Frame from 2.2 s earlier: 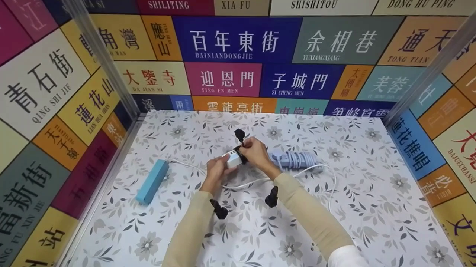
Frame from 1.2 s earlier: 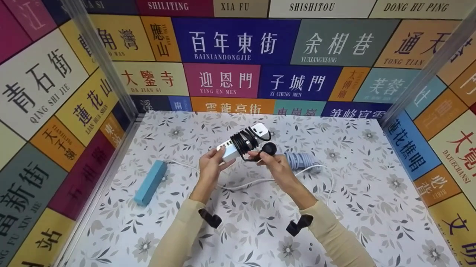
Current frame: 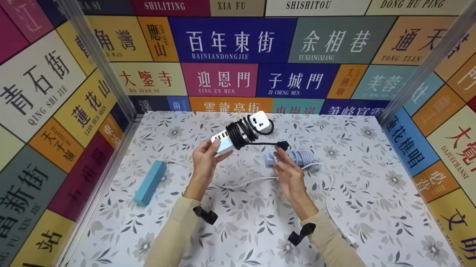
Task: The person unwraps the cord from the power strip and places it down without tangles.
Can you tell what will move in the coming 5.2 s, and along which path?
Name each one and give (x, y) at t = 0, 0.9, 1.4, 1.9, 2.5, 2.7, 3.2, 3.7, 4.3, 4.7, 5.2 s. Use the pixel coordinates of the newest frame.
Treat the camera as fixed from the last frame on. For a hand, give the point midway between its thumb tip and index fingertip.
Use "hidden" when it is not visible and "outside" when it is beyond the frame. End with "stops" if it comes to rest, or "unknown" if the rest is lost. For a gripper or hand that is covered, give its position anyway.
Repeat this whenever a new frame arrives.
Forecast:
white power strip with black cord: (240, 133) (247, 141) (245, 142) (245, 143) (241, 140) (237, 139) (232, 141) (233, 144) (236, 147) stops
left hand: (225, 135) (229, 139) (228, 140) (229, 141) (225, 138) (222, 138) (218, 140) (218, 143) (221, 145) stops
right hand: (283, 151) (300, 146) (295, 143) (307, 134) (310, 146) (315, 150) (323, 165) (316, 186) (309, 193) (307, 184) (294, 174)

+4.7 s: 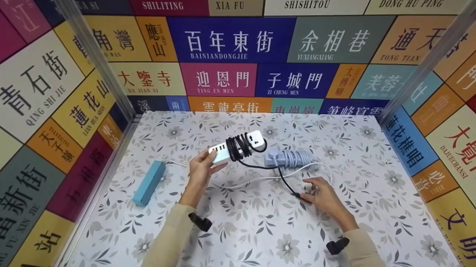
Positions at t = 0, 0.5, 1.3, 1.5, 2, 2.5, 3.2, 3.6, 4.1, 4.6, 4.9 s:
white power strip with black cord: (237, 148) (237, 149) (236, 150) (234, 151) (234, 152) (237, 156) (238, 158) (230, 155) (226, 157) (232, 160) (234, 160)
left hand: (222, 145) (222, 146) (221, 147) (219, 148) (219, 149) (222, 152) (222, 153) (216, 154) (211, 156) (217, 156) (218, 155)
right hand: (306, 184) (293, 174) (278, 165) (280, 165) (282, 170) (288, 156) (306, 145) (313, 164) (327, 179) (329, 187) (321, 198)

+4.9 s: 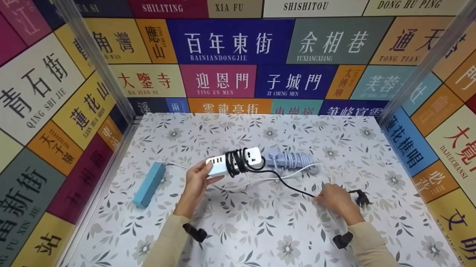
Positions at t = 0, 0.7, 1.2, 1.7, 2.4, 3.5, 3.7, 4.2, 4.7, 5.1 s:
white power strip with black cord: (234, 162) (233, 159) (232, 159) (232, 158) (232, 158) (233, 158) (231, 155) (222, 146) (213, 146) (218, 147)
left hand: (218, 157) (218, 155) (217, 155) (217, 154) (217, 155) (218, 154) (215, 152) (207, 147) stops
right hand: (321, 198) (307, 185) (285, 175) (273, 172) (279, 162) (289, 149) (293, 161) (293, 191) (300, 197) (299, 194)

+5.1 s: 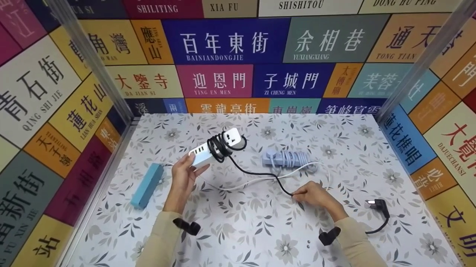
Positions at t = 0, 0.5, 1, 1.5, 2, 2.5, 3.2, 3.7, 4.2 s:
white power strip with black cord: (215, 148) (218, 149) (219, 149) (218, 150) (222, 153) (221, 154) (211, 148) (203, 148) (206, 150)
left hand: (201, 149) (203, 149) (205, 149) (204, 150) (207, 153) (207, 154) (197, 151) (190, 151) (193, 154)
right hand: (297, 193) (287, 182) (266, 178) (265, 175) (273, 154) (278, 152) (278, 186) (287, 197) (293, 195)

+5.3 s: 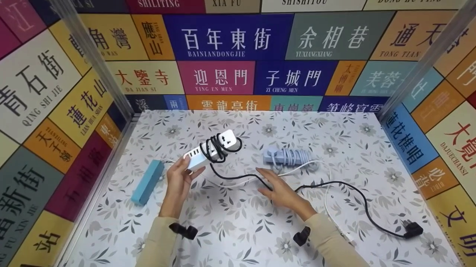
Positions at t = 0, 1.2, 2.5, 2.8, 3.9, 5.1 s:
white power strip with black cord: (210, 149) (213, 152) (209, 149) (201, 149) (193, 147) (195, 149)
left hand: (196, 151) (199, 153) (194, 150) (187, 151) (178, 151) (181, 152)
right hand: (262, 175) (256, 167) (277, 172) (276, 182) (273, 197) (248, 184)

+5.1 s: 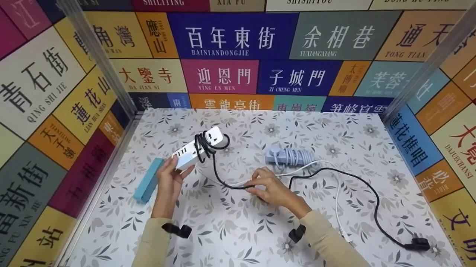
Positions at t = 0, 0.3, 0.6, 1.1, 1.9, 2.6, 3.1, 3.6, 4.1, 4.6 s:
white power strip with black cord: (197, 148) (198, 147) (198, 149) (203, 153) (207, 154) (203, 144) (196, 141) (193, 138) (195, 139) (197, 140)
left hand: (184, 150) (184, 150) (184, 151) (189, 153) (193, 153) (188, 145) (183, 144) stops
right hand: (250, 183) (256, 179) (260, 166) (267, 152) (286, 144) (296, 165) (287, 176) (277, 190) (279, 195) (269, 184)

